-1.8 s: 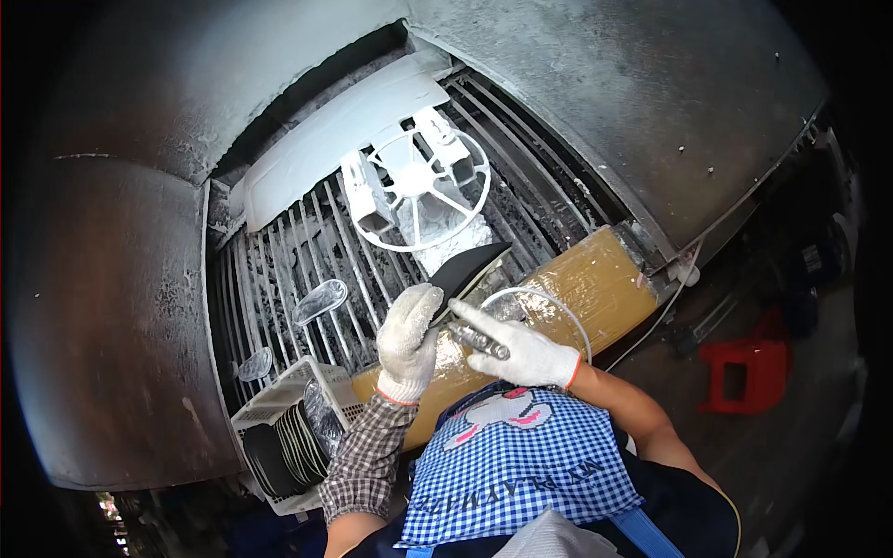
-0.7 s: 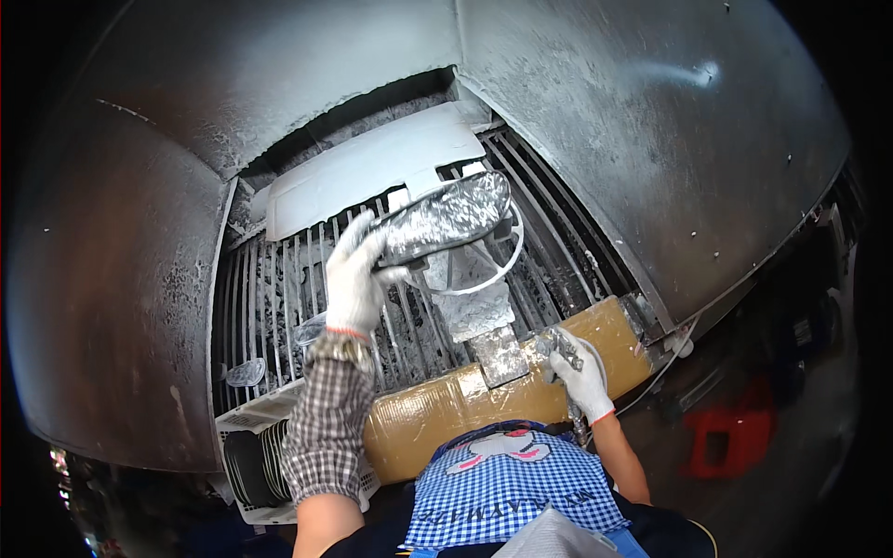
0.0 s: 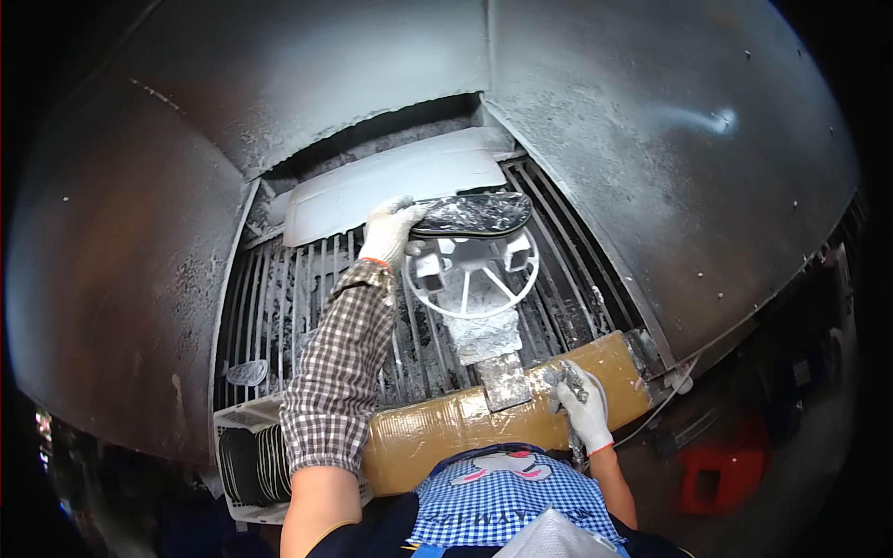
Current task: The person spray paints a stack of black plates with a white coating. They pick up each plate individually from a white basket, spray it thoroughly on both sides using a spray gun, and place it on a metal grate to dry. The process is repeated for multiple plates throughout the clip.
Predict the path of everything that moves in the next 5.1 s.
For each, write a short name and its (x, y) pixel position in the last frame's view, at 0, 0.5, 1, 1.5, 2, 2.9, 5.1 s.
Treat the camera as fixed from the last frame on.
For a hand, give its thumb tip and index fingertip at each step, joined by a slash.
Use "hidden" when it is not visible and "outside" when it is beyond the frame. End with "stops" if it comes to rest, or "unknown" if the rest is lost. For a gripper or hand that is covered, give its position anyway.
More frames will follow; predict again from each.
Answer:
metal spray gun: (569, 382) (567, 378) (575, 362) (478, 298) (491, 283) (546, 284) (563, 288)
left hand: (420, 207)/(413, 200) (418, 219)/(414, 218) (385, 257)/(375, 255) (459, 319)/(469, 307) (465, 321)/(475, 313) (451, 324)/(459, 307) (409, 311)/(418, 305)
right hand: (558, 389)/(563, 365) (557, 386)/(561, 363) (569, 368)/(574, 342) (472, 316)/(472, 269) (485, 295)/(489, 253) (537, 294)/(543, 259) (555, 297)/(549, 267)

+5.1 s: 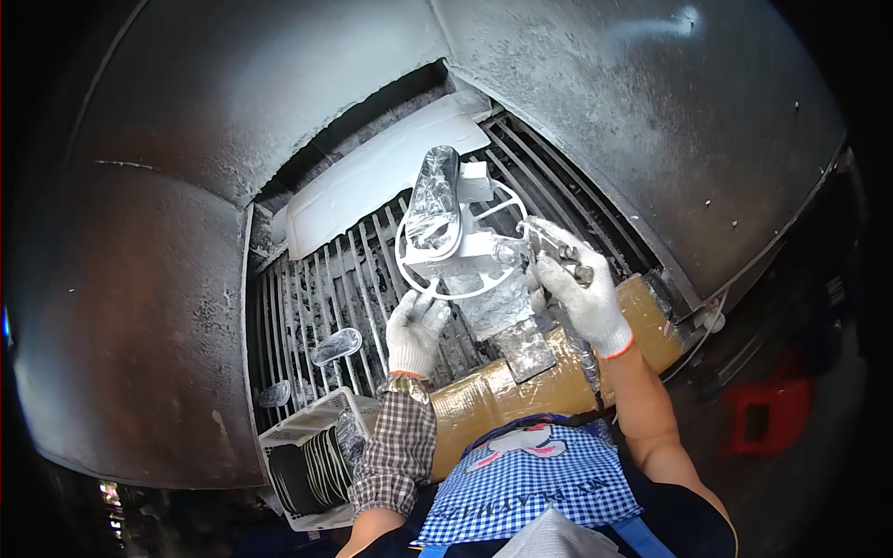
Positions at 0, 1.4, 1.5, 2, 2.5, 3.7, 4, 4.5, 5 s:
metal spray gun: (547, 251) (508, 252) (517, 248) (562, 210) (583, 224) (581, 259) (561, 267) (533, 243) (568, 233)
left hand: (408, 301)/(417, 293) (430, 305)/(441, 295) (435, 306)/(446, 295) (418, 303)/(431, 290) (393, 298)/(404, 290) (394, 297)/(404, 291) (420, 308)/(434, 304) (428, 317)/(443, 314) (444, 314)/(458, 304)
right hand: (538, 264)/(529, 231) (502, 265)/(498, 228) (507, 264)/(503, 227) (551, 217)/(556, 184) (573, 235)/(576, 199) (579, 269)/(575, 233) (561, 278)/(555, 241) (528, 254)/(527, 216) (562, 238)/(565, 201)

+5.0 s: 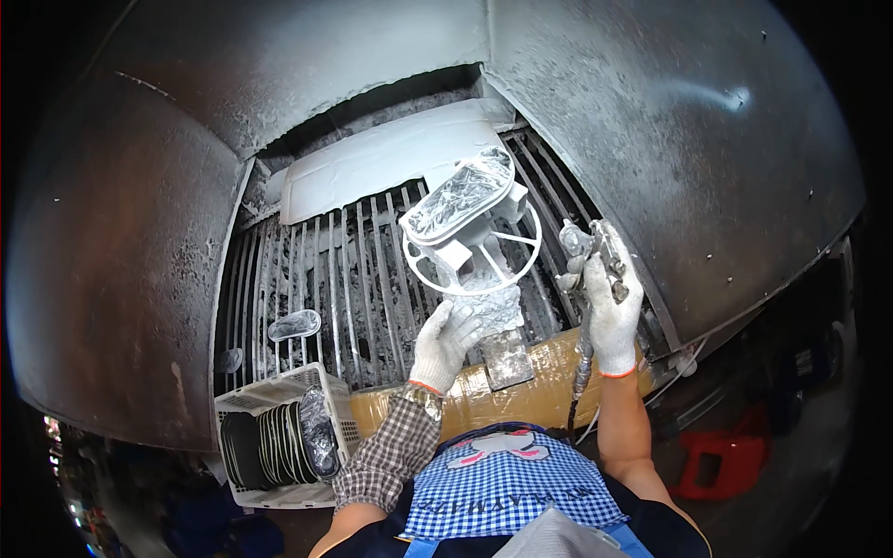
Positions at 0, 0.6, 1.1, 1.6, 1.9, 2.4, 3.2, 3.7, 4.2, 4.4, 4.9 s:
black film-covered shoe sole: (458, 195) (460, 193) (460, 193) (458, 195) (435, 212) (355, 314) (339, 324) stops
black film-covered shoe sole: (318, 431) (318, 431) (318, 431) (318, 431) (318, 431) (318, 431) (318, 431) (318, 431) (324, 429) (319, 428) (294, 423)
metal spray gun: (594, 255) (560, 286) (589, 319) (583, 341) (581, 350) (559, 351) (549, 351) (543, 354) (543, 358) stops
left hand: (443, 310)/(456, 303) (434, 301)/(448, 290) (455, 301)/(471, 298) (466, 202)/(465, 203) (449, 215)/(447, 207) (363, 318)/(361, 309) (395, 330)/(397, 331) (321, 422)/(290, 410) (345, 469)/(307, 452) (331, 464)/(301, 454) (276, 455)/(273, 448)
right hand: (591, 258)/(596, 225) (554, 300)/(562, 251) (586, 328)/(592, 297) (577, 347)/(583, 321) (573, 354)/(578, 328) (554, 357)/(559, 330) (541, 360)/(544, 338) (540, 363)/(539, 340) (538, 365)/(537, 340) (539, 367)/(537, 345) (538, 372)/(539, 347)

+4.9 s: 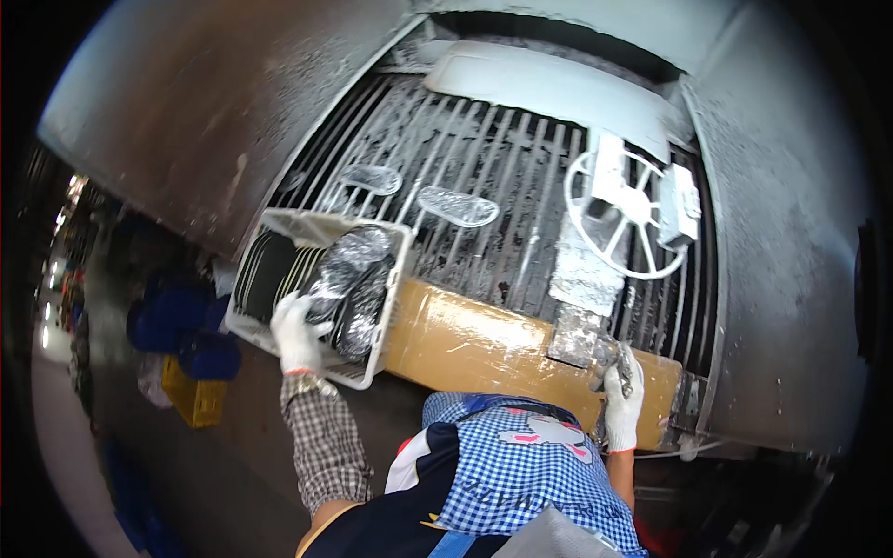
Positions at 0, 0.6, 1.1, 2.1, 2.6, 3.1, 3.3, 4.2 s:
black film-covered shoe sole: (343, 273) (579, 310) (625, 335) (697, 181) (692, 178) (688, 178) stops
metal spray gun: (617, 363) (594, 365) (601, 371) (641, 380) (643, 379) (645, 377) (646, 377) (664, 261)
left hand: (305, 298)/(305, 288) (521, 311)/(537, 308) (564, 324)/(577, 323) (603, 130)/(607, 114) (619, 134)/(621, 123) (608, 143)/(601, 124) (602, 145)/(601, 132) (589, 261)/(600, 250)
right hand: (609, 368)/(619, 346) (578, 384)/(606, 342) (583, 379)/(616, 335) (635, 378)/(649, 363) (636, 379)/(654, 363) (638, 378)/(652, 363) (639, 377)/(653, 363) (654, 277)/(671, 231)

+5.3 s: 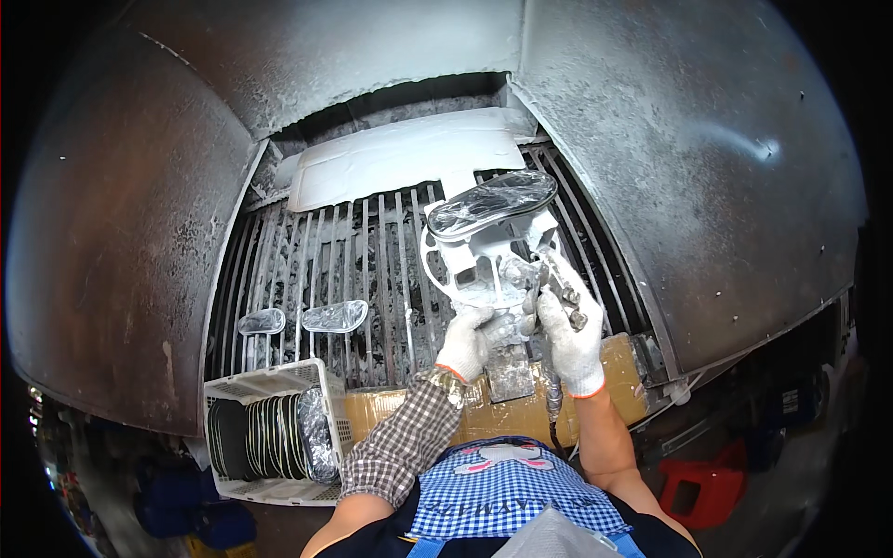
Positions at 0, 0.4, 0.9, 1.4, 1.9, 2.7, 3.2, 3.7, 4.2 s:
black film-covered shoe sole: (491, 204) (494, 205) (498, 203) (504, 201) (509, 202) (518, 210) (516, 211) (504, 210) (497, 209)
metal spray gun: (548, 285) (577, 270) (582, 264) (612, 259) (614, 270) (622, 299) (612, 301) (591, 281) (587, 266)
left hand: (488, 308)/(495, 297) (485, 308)/(499, 295) (479, 309)/(491, 295) (459, 307)/(472, 299) (438, 301)/(449, 293) (472, 311)/(484, 297) (437, 303)/(450, 288) (413, 282)/(421, 274) (387, 262)/(405, 260)
right hand: (542, 297)/(547, 258) (568, 281)/(579, 246) (574, 276)/(581, 242) (605, 265)/(614, 236) (609, 275)/(613, 245) (622, 306)/(623, 272) (613, 310)/(606, 274) (589, 290)/(585, 259) (585, 271)/(583, 242)

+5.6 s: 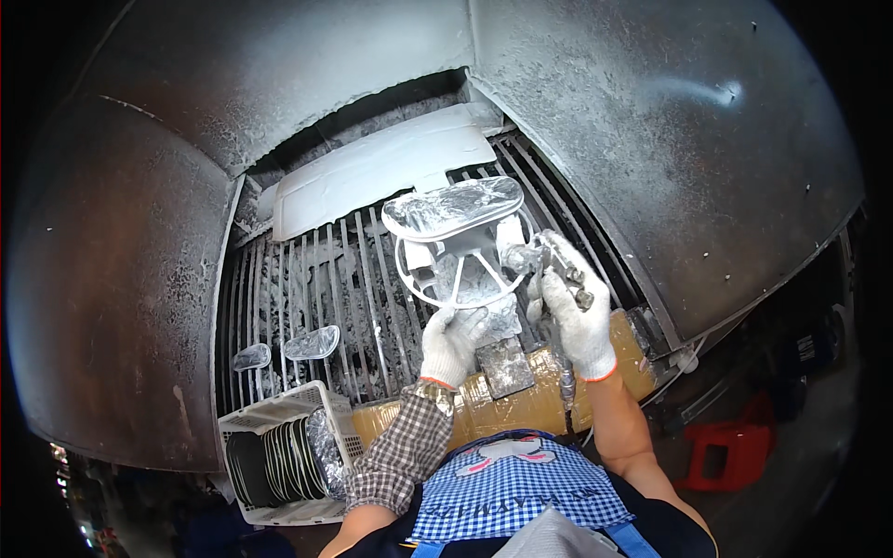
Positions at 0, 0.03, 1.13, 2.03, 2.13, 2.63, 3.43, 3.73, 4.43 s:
metal spray gun: (548, 265) (552, 264) (598, 278) (562, 298) (554, 300) (564, 257) (602, 305) (606, 330) (587, 361)
left hand: (450, 311)/(463, 300) (449, 311)/(462, 300) (393, 304)/(406, 296) (420, 312)/(439, 296) (413, 312)/(434, 295) (366, 296)/(389, 284) (353, 281)/(360, 272) (446, 265)/(446, 248) (435, 200)/(447, 198)
right hand: (544, 277)/(545, 243) (548, 276)/(550, 241) (596, 289)/(599, 251) (560, 308)/(553, 271) (545, 314)/(540, 274) (559, 267)/(561, 234) (598, 317)/(608, 283) (598, 346)/(615, 309) (576, 374)/(584, 344)

